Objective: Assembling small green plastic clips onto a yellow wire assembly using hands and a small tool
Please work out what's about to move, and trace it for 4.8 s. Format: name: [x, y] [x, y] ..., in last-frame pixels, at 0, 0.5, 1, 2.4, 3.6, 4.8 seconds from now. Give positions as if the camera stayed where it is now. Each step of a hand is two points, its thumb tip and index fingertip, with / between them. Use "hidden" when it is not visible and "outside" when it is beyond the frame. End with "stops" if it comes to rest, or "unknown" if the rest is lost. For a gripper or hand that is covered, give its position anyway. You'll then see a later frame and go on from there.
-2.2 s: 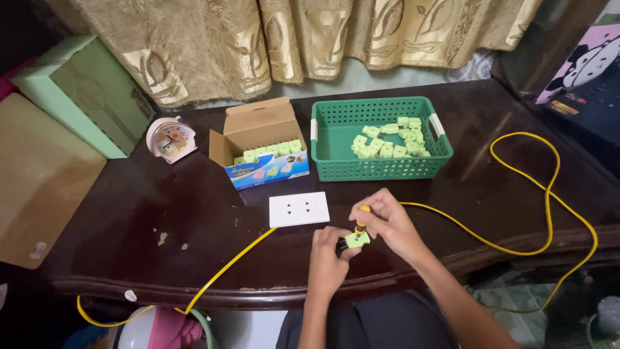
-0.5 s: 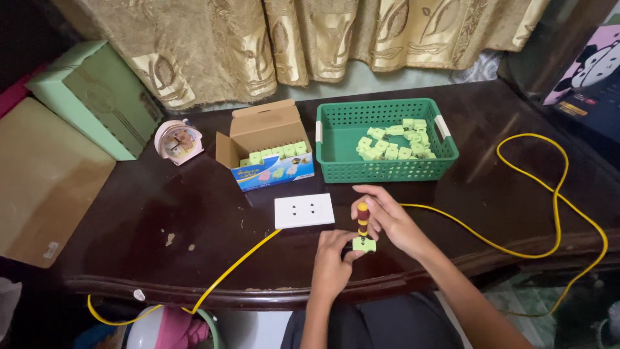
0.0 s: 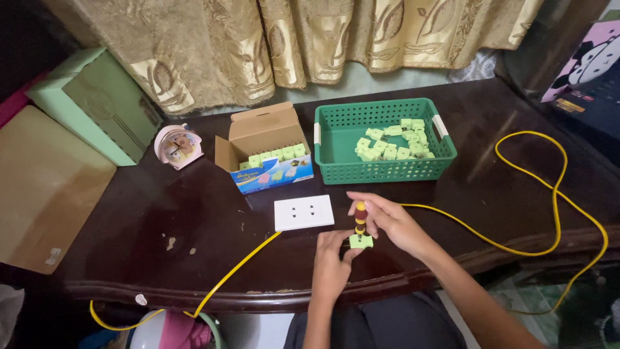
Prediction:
left hand: [360, 249]/[354, 233] [360, 249]/[353, 233] [359, 249]/[352, 232] [358, 248]/[351, 233] [356, 248]/[345, 224] [353, 247]/[345, 223]
right hand: [364, 207]/[346, 198] [362, 205]/[345, 198] [359, 206]/[345, 200] [360, 203]/[345, 204] [360, 210]/[357, 207] [366, 208]/[351, 205]

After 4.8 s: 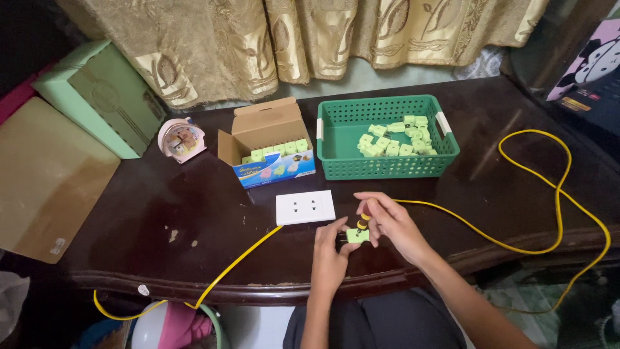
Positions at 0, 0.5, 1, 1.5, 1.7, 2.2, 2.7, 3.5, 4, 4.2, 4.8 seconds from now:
yellow and maroon screwdriver: [364, 218] [372, 210] [376, 217] [380, 210] [381, 210] [379, 211] [379, 210] [391, 206] [386, 209] [377, 211] [363, 217]
light green plug casing half: [357, 235] [358, 234] [360, 249] [357, 236] [355, 231] [356, 236] [357, 235] [352, 233] stops
light green plug casing half: [357, 238] [358, 237] [360, 252] [357, 239] [360, 239] [355, 249] stops
brass plug prong: hidden hidden hidden hidden hidden hidden hidden hidden [343, 222] [335, 214] [332, 210]
left hand: [355, 243]/[347, 218] [356, 243]/[345, 217] [359, 260]/[345, 226] [357, 245]/[351, 229] [356, 242]/[350, 226] [357, 245]/[349, 239] [368, 233]/[352, 219] [336, 229]/[336, 232] [335, 227]/[336, 230] [334, 219]/[335, 225] [330, 218]/[330, 211]
right hand: [369, 203]/[354, 200] [376, 197]/[370, 193] [388, 199]/[380, 203] [398, 199]/[386, 197] [399, 200]/[388, 198] [397, 201]/[386, 199] [396, 201]/[384, 198] [386, 213]/[398, 212] [388, 207]/[383, 208] [381, 211]/[371, 210] [357, 218]/[355, 221]

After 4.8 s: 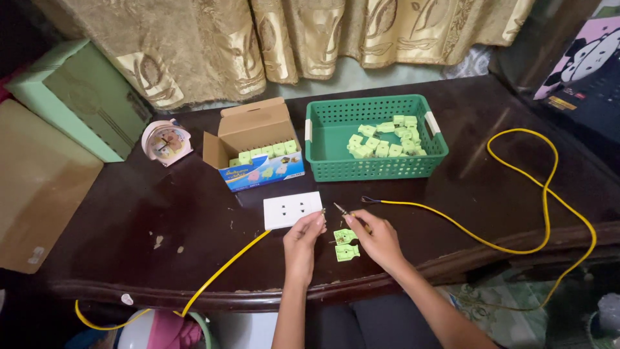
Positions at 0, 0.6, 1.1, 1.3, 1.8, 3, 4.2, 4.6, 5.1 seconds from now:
left hand: [321, 221]/[321, 214] [320, 225]/[320, 219] [320, 225]/[320, 220] [322, 227]/[322, 221] [326, 228]/[326, 225] stops
right hand: [348, 221]/[346, 223] [343, 231]/[342, 229] [343, 232]/[343, 227] [344, 232]/[342, 227] [344, 235]/[346, 226] [344, 233]/[349, 224] [345, 232]/[351, 225] stops

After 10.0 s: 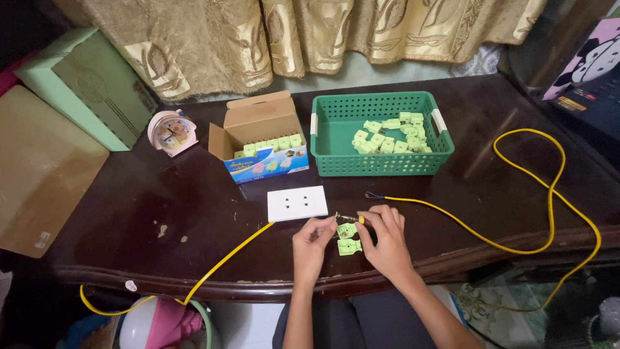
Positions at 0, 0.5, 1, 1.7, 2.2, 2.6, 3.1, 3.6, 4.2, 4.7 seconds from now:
brass plug prong: [336, 215] [337, 215] [330, 223] [333, 228] hidden hidden hidden hidden hidden hidden
brass plug prong: [340, 236] [340, 236] [340, 236] [341, 235] [328, 209] [336, 212] stops
left hand: [337, 226]/[336, 218] [338, 226]/[337, 218] [327, 230]/[330, 226] [336, 234]/[335, 236] [325, 218]/[328, 219] [333, 220]/[331, 211] [338, 222]/[336, 214] stops

